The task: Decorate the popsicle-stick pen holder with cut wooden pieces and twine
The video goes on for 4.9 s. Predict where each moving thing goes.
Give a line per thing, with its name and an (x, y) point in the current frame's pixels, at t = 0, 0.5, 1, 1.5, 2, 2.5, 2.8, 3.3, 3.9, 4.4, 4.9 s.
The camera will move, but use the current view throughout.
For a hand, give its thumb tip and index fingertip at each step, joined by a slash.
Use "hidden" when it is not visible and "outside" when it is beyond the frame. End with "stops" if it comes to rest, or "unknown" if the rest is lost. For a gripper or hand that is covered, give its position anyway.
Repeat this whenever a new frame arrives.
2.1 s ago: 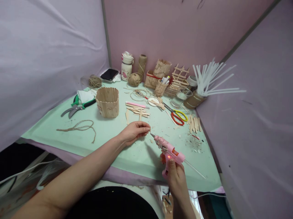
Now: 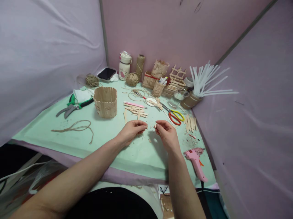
tiny cut wooden piece: (155, 127) (151, 127) (149, 127) stops
right hand: (156, 124)/(156, 123) (152, 126)/(152, 125) (149, 127)/(150, 127) (149, 127)/(150, 127) (148, 128)/(149, 128) (148, 128)/(149, 128) (149, 127)/(150, 127) (150, 126)/(151, 126) (149, 127)/(149, 130) stops

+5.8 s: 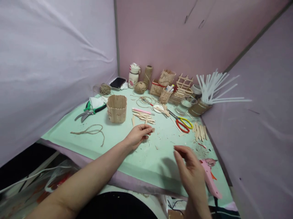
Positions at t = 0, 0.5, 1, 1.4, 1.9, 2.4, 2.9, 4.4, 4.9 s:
pink hot glue gun: (208, 173) (206, 171) (215, 163) (174, 160) (169, 157) (170, 157) (169, 156) (200, 162) (192, 175)
tiny cut wooden piece: (153, 130) (152, 129) (147, 125) (140, 130) (139, 134) (140, 135) (140, 135) (150, 128) (149, 134)
tiny cut wooden piece: (154, 130) (153, 130) (148, 125) (141, 132) (139, 136) (140, 137) (140, 137) (150, 129) (150, 134)
left hand: (154, 129)/(152, 130) (153, 127)/(150, 129) (149, 126)/(148, 128) (143, 130)/(142, 131) (142, 133)/(140, 136) (144, 135)/(142, 136) (145, 135)/(142, 137) (151, 127)/(149, 130) (147, 131)/(148, 134)
right hand: (176, 152)/(175, 149) (200, 171)/(208, 176) (210, 167)/(202, 164) (174, 167)/(160, 164) (170, 163)/(157, 165) (170, 163)/(159, 169) (169, 162)/(160, 172) (192, 166)/(190, 164) (187, 159)/(189, 156)

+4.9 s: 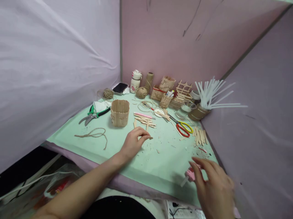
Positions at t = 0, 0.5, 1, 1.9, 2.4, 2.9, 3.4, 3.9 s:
tiny cut wooden piece: (151, 137) (143, 136) (137, 124) (124, 116) (122, 117) hidden hidden hidden
tiny cut wooden piece: (152, 138) (144, 136) (138, 124) (124, 117) (123, 117) hidden hidden hidden
left hand: (149, 135)/(150, 138) (141, 134)/(141, 136) (123, 114)/(121, 114) (112, 112)/(115, 113) (112, 113)/(115, 115) (112, 113)/(115, 115) (110, 111)/(112, 113) (113, 110)/(116, 107)
right hand: (188, 163)/(189, 160) (144, 136)/(144, 138) (138, 124)/(138, 126) (125, 115)/(124, 117) (124, 115)/(123, 118) (124, 117)/(125, 119) (126, 116)/(133, 111) (124, 117)/(132, 112)

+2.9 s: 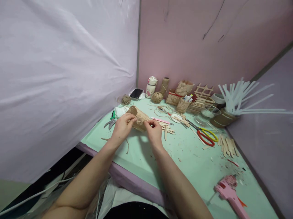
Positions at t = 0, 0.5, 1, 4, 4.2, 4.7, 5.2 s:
left hand: (135, 118)/(137, 120) (134, 116)/(135, 118) (137, 115)/(138, 112) (138, 121)/(132, 108) (128, 122)/(124, 115) (166, 158)/(171, 156) (164, 154)/(167, 153)
right hand: (146, 122)/(146, 124) (148, 121)/(153, 116) (146, 122)/(151, 117) unknown

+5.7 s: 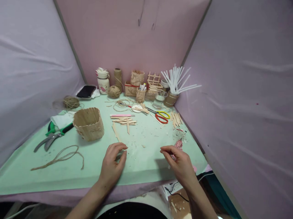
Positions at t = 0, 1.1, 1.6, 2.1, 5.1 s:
red and yellow scissors: (159, 116) (159, 116) (159, 113) (159, 109) (158, 110)
right hand: (163, 150)/(161, 150) (165, 112)/(165, 112) (165, 117)/(165, 114) (167, 111)/(165, 109) (167, 121)/(165, 123)

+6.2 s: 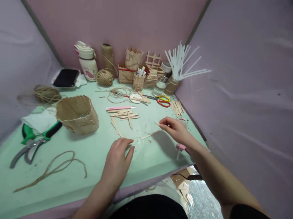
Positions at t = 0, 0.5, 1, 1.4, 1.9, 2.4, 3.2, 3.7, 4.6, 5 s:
red and yellow scissors: (160, 99) (160, 99) (160, 99) (160, 99) (160, 99) (158, 99) (182, 109) (165, 138) (148, 165) (146, 169)
thin wooden stick: (146, 137) (154, 135) (159, 120) (156, 122) stops
short flat popsicle-stick piece: (157, 123) (156, 119) (157, 118) (157, 117) (147, 121) (144, 123) (144, 122) (144, 119) (132, 139) (133, 148)
left hand: (133, 146)/(134, 143) (143, 134)/(144, 137) (149, 121)/(152, 123) (151, 113)/(153, 116) (146, 118)/(144, 120) (143, 119)/(138, 119) (148, 124)/(145, 120) (149, 123)/(144, 116) (130, 140)/(123, 142) (135, 151)/(132, 147)
right hand: (159, 125)/(159, 127) (160, 119)/(161, 121) unknown

